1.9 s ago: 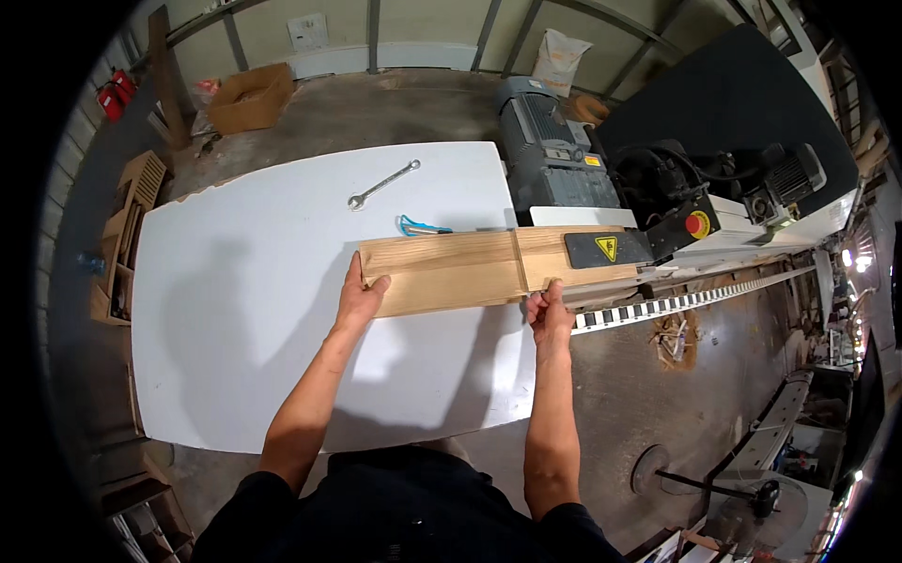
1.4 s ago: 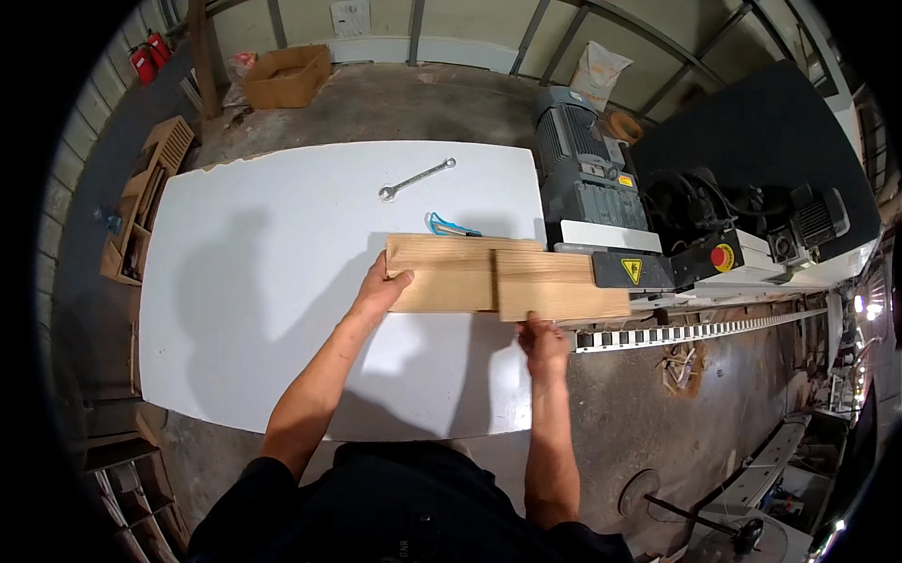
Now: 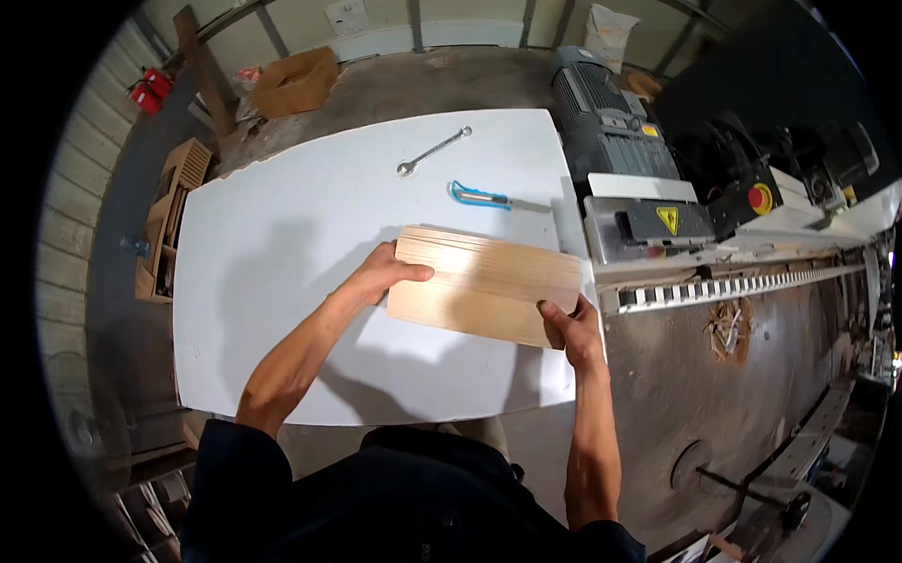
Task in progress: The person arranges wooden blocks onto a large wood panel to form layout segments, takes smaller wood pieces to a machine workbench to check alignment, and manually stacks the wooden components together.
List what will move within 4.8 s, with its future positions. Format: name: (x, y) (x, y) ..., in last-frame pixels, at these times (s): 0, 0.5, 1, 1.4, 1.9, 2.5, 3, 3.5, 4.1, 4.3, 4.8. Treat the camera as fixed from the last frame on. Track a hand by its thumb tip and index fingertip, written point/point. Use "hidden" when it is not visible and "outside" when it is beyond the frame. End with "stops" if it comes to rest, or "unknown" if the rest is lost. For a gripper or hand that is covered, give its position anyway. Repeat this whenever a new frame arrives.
stack of wooden boards: (486, 287) (467, 309) (461, 310) (461, 311) (463, 309) (433, 535) outside outside outside outside outside
left hand: (432, 277)/(431, 250) (402, 325)/(388, 256) (400, 326)/(383, 255) (394, 325)/(384, 254) (382, 306)/(386, 273) (416, 491)/(469, 478) (466, 556)/(493, 562) outside outside outside outside
right hand: (542, 304)/(553, 290) (510, 369)/(565, 318) (506, 373)/(564, 318) (510, 368)/(560, 323) (498, 368)/(555, 324) (400, 558)/outside outside outside outside outside outside

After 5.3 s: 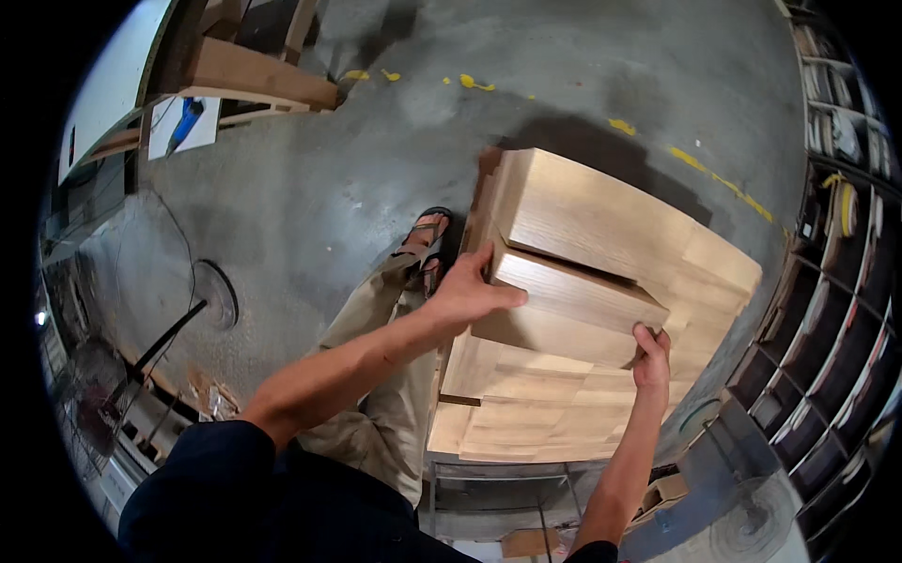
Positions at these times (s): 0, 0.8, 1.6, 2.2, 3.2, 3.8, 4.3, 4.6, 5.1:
stack of wooden boards: (571, 307) (580, 309) (584, 313) (571, 334) (521, 291) (524, 287) (526, 300) (537, 306) (556, 300)
left hand: (524, 294)/(504, 249) (536, 304)/(491, 249) (529, 327)/(493, 265) (499, 341)/(480, 280) (473, 281)/(479, 267) (476, 277)/(475, 258) (479, 278)/(471, 251) (490, 281)/(483, 249) (587, 115)/(554, 95)
right hand: (635, 327)/(644, 314) (653, 332)/(655, 316) (665, 335)/(664, 326) (649, 361)/(652, 351) (585, 303)/(591, 295) (587, 294)/(598, 287) (598, 289)/(601, 286) (608, 301)/(613, 295) (553, 349)/(529, 305)

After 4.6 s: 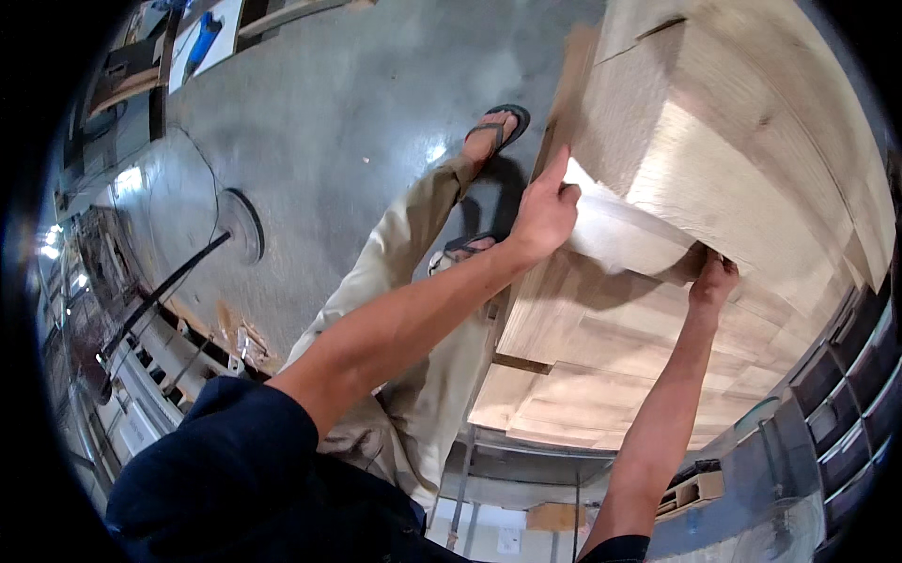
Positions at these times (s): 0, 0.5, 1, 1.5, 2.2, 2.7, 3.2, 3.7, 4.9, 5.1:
stack of wooden boards: (631, 236) (753, 218) (739, 237) (746, 229) (767, 216) (710, 264) (696, 279) hidden hidden hidden
right hand: (716, 242)/(720, 236) (684, 291)/(638, 223) (664, 226)/(616, 217) (711, 257)/(660, 247) (728, 285)/(700, 265) (778, 320)/(752, 334) (763, 341)/(728, 319) unknown

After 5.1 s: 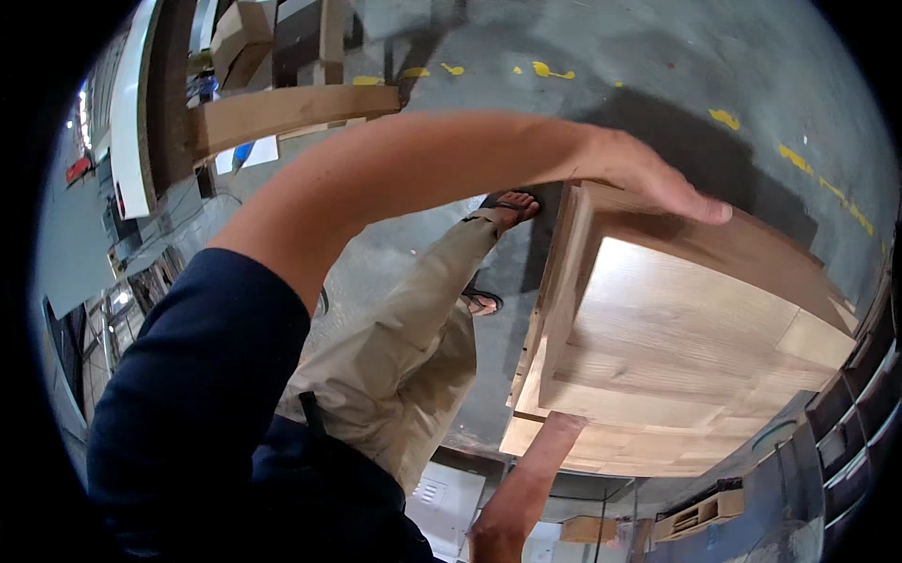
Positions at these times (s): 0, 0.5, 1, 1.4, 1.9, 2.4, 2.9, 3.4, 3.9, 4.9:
stack of wooden boards: hidden hidden hidden (625, 367) (647, 363) (647, 363) (647, 363) (647, 363) (647, 363) (622, 337)
left hand: (719, 220)/(691, 198) (730, 243)/(713, 227) (698, 272)/(681, 232) (688, 220)/(655, 202) (695, 166)/(663, 152) (699, 184)/(670, 168) unknown

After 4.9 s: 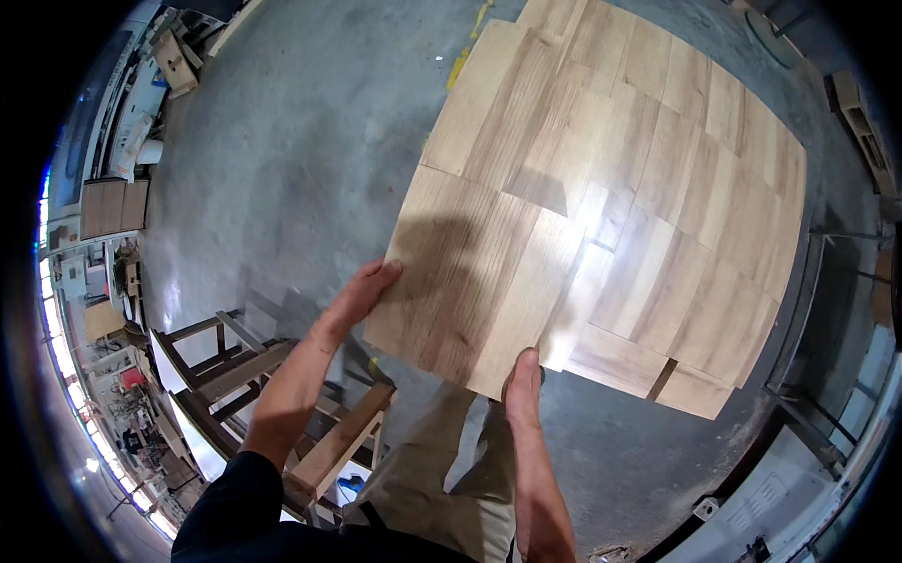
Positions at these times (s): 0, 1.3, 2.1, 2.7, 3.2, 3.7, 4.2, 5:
right hand: (525, 349)/(529, 342) (511, 238)/(525, 196) (547, 307)/(552, 300) (581, 338)/(592, 326) (597, 447)/(590, 445) (602, 509)/(593, 503) (655, 546)/(650, 541) (839, 488)/(837, 474)

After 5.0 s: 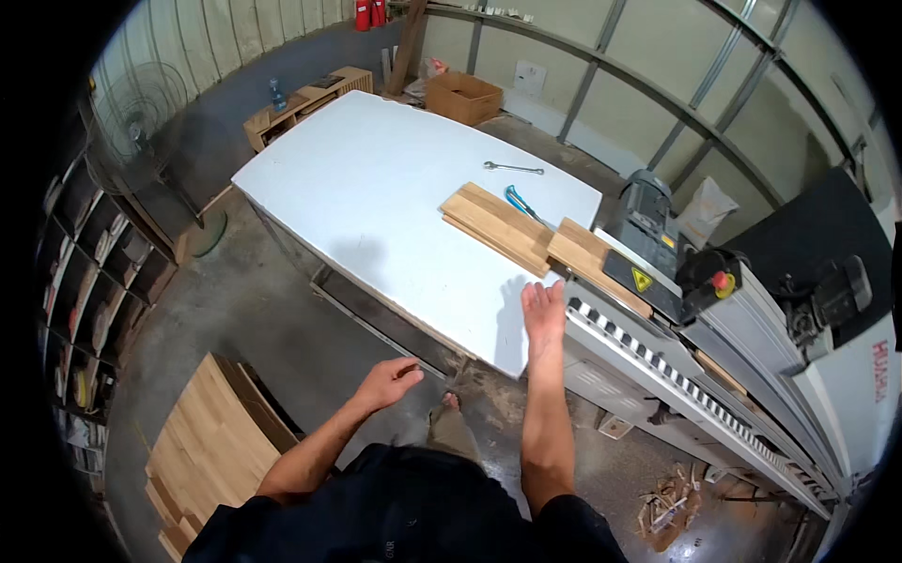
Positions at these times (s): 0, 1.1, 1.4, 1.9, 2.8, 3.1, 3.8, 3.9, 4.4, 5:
light wooden board: hidden (593, 224) (593, 224) (593, 224) (493, 199) (490, 202) (494, 205) (493, 206) (476, 189) hidden
left hand: (421, 377)/(417, 364) (448, 211)/(450, 205) (476, 228)/(485, 202) (467, 241)/(473, 211) (457, 210)/(459, 210) (456, 216)/(450, 206) (462, 213)/(457, 213) (459, 212)/(455, 211) (482, 240)/(488, 209) unknown
right hand: (564, 285)/(548, 285) (464, 226)/(477, 223) (477, 225)/(498, 221) (516, 263)/(545, 265) (527, 287)/(516, 292) (495, 251)/(519, 247) (519, 250)/(553, 258) (526, 262)/(555, 273) (514, 236)/(539, 235) (541, 247)/(555, 248)

